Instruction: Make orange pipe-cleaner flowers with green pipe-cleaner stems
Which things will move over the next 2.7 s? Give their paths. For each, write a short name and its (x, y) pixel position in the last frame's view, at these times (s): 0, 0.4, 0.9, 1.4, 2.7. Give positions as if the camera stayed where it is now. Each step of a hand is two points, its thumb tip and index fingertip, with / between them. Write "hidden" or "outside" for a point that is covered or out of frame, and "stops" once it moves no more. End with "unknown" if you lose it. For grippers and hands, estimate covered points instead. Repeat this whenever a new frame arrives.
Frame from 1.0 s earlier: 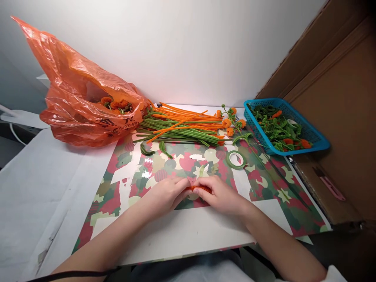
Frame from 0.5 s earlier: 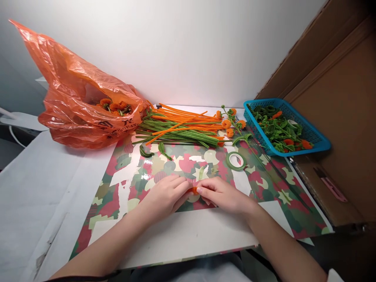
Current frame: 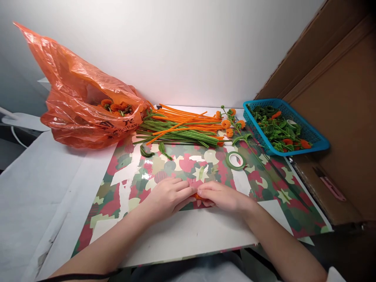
orange pipe cleaner coiled on a thin rod: (196, 195) (194, 190) (190, 187) (189, 187) (192, 175)
left hand: (195, 195)/(193, 195) (191, 190)/(189, 196) (190, 187)/(187, 196) (191, 187)/(187, 195) (178, 174)/(179, 174)
right hand: (197, 193)/(202, 206) (197, 190)/(203, 201) (194, 189)/(196, 194) (194, 188)/(193, 192) (197, 177)/(196, 175)

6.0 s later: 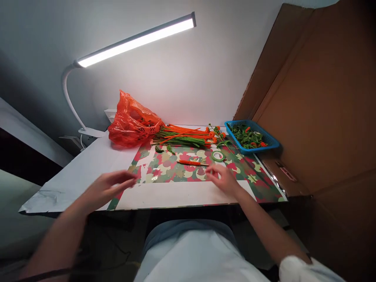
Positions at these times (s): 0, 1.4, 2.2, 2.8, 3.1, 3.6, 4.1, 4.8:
right hand: (206, 175)/(205, 177) (190, 164)/(190, 167) (190, 164)/(189, 166) (189, 164)/(189, 168) (189, 163)/(190, 167) (190, 164)/(189, 169) (188, 167)/(187, 169) (189, 165)/(186, 168)

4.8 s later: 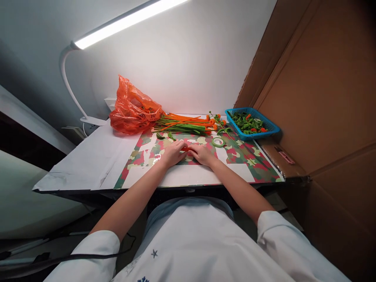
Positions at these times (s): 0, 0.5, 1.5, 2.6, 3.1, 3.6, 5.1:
right hand: (189, 151)/(187, 153) (192, 150)/(191, 152) (191, 149)/(191, 151) (192, 151)/(190, 154) (194, 147)/(192, 152) (194, 146)/(198, 155) (192, 151)/(193, 157)

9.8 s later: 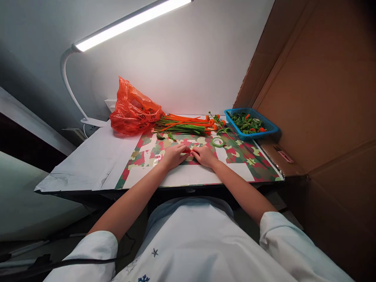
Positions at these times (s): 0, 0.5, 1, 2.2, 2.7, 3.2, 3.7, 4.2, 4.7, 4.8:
orange pipe cleaner coiled on a thin rod: (190, 151) (191, 151) (193, 147) (191, 142) (190, 140) (192, 140) (191, 141) (193, 139) (190, 140) (190, 140)
left hand: (189, 153)/(188, 152) (190, 153)/(188, 154) (190, 149)/(189, 150) (190, 141)/(188, 146) (189, 138)/(187, 143) (187, 138)/(188, 140) (188, 139)/(185, 144) (189, 137)/(189, 139) (188, 137)/(186, 143) (187, 137)/(186, 143)
right hand: (191, 152)/(192, 156) (192, 152)/(192, 156) (194, 149)/(194, 152) (192, 141)/(196, 146) (192, 141)/(194, 145) (191, 138)/(195, 145) (191, 140)/(193, 146) (191, 139)/(193, 144) stops

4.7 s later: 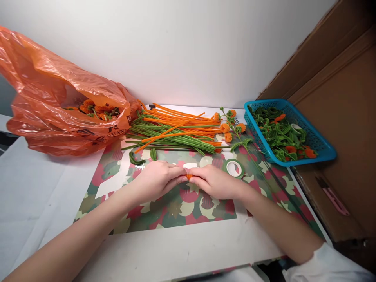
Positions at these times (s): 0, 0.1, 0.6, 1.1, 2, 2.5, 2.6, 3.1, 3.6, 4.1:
orange pipe cleaner coiled on a thin rod: (190, 177) (189, 176) (198, 184) (190, 181) (191, 179) (191, 170) (191, 172) (192, 176) (192, 165) (191, 167)
left hand: (185, 176)/(183, 180) (185, 175)/(183, 179) (186, 175)/(186, 177) (186, 180)/(181, 183) (186, 178)/(180, 179) (173, 166)/(175, 166) (175, 168)/(177, 169) (183, 176)/(184, 177) (173, 163)/(171, 166) (174, 164)/(168, 174)
right hand: (190, 179)/(191, 187) (190, 178)/(191, 184) (189, 180)/(192, 194) (188, 184)/(197, 192) (188, 183)/(196, 189) (192, 174)/(199, 181) (191, 175)/(199, 183) (191, 180)/(200, 187) (205, 166)/(219, 178) (200, 169)/(203, 173)

